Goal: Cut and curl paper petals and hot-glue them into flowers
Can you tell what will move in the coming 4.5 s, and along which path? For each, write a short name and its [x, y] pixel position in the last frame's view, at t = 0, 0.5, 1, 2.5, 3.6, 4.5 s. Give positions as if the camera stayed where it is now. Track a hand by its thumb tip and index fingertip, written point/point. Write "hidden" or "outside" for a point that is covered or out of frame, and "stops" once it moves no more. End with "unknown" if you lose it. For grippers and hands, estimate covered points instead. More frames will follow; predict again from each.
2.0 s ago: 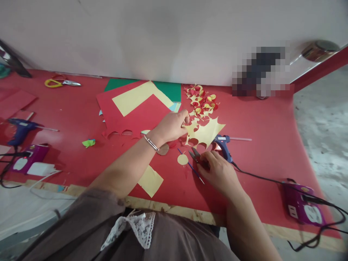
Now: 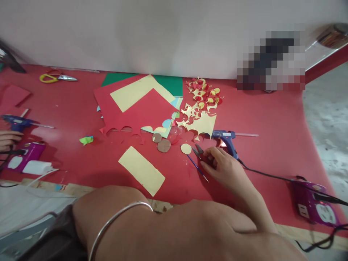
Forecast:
small yellow paper circle: [186, 149] [181, 147] [176, 144] [160, 145] [166, 146] [165, 148]
right hand: [205, 161]/[207, 160] [194, 155]/[197, 154] [189, 150]/[188, 154] [186, 157]/[182, 154] [186, 153]/[188, 153] [186, 154]/[188, 158]

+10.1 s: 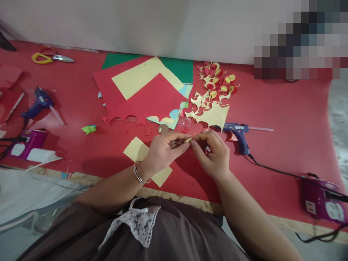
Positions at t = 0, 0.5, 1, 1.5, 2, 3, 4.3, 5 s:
small yellow paper circle: [189, 140] [187, 141] [186, 142] [188, 144] [197, 133] [189, 139] [188, 143] [189, 139]
small red paper circle: hidden hidden hidden hidden [183, 133] [188, 136] stops
left hand: [192, 145]/[193, 139] [192, 146]/[193, 139] [190, 147]/[191, 137] [192, 148]/[188, 138] [184, 137]/[183, 134] [189, 138]/[185, 136] [189, 139]/[185, 136] [191, 142]/[185, 131]
right hand: [193, 141]/[193, 144] [193, 142]/[193, 144] [191, 144]/[191, 144] [192, 144]/[195, 148] [203, 134]/[203, 137] [193, 141]/[192, 143] [193, 141]/[195, 145] [192, 142]/[194, 145]

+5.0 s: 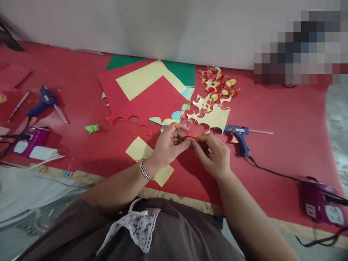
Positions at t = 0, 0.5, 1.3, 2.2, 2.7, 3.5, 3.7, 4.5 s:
small yellow paper circle: [191, 140] [190, 141] [191, 142] [189, 140] [194, 146] [198, 151] stops
small red paper circle: [191, 136] [189, 138] [191, 139] [190, 137] [195, 143] [198, 146] stops
blue hot glue gun: [238, 134] [238, 134] hidden [241, 140] [244, 144] [236, 146] stops
left hand: [193, 142]/[187, 132] [190, 142]/[187, 132] [190, 144]/[191, 139] [190, 142]/[189, 137] [192, 146]/[195, 142] [194, 150]/[198, 145] stops
right hand: [194, 143]/[196, 146] [196, 142]/[194, 145] [221, 128]/[219, 130] [238, 146]/[253, 141] [243, 155]/[259, 150] [235, 157]/[247, 152] [235, 158]/[247, 154] [236, 158]/[251, 162]

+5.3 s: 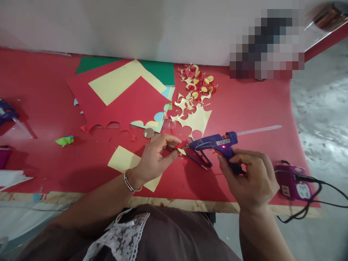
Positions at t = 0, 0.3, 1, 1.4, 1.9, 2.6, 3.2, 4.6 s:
small yellow paper circle: [182, 152] [181, 151] [181, 150] [181, 151] [178, 147] [176, 146] [178, 147] hidden
blue hot glue gun: [219, 144] [220, 145] [221, 145] [221, 144] [229, 138] stops
thin blue stick: [195, 161] [195, 161] [195, 161] [195, 161] [195, 161] [192, 159] [181, 152] [183, 151]
left hand: [178, 152]/[178, 145] [178, 151]/[180, 141] [179, 150]/[174, 146] [185, 150]/[173, 148] [179, 150]/[170, 147] [180, 148]/[169, 145] [182, 150]/[171, 148] [181, 151]/[175, 144]
right hand: [220, 155]/[230, 163] [220, 156]/[230, 163] [221, 157]/[230, 162] [221, 156]/[231, 160] [230, 146]/[240, 148] [202, 150]/[202, 149] [184, 155]/[179, 154] [186, 153]/[184, 152]

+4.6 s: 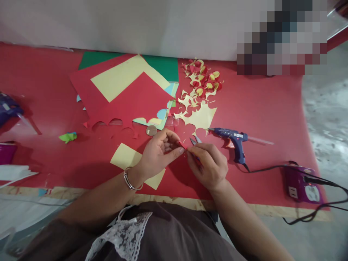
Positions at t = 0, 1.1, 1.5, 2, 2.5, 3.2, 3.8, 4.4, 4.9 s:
left hand: [184, 149]/[178, 142] [183, 148]/[181, 143] [183, 148]/[180, 144] [181, 148]/[180, 144] [179, 149]/[182, 148] [182, 152]/[182, 143] [180, 149]/[183, 133] [180, 152]/[185, 137] [181, 151]/[181, 140]

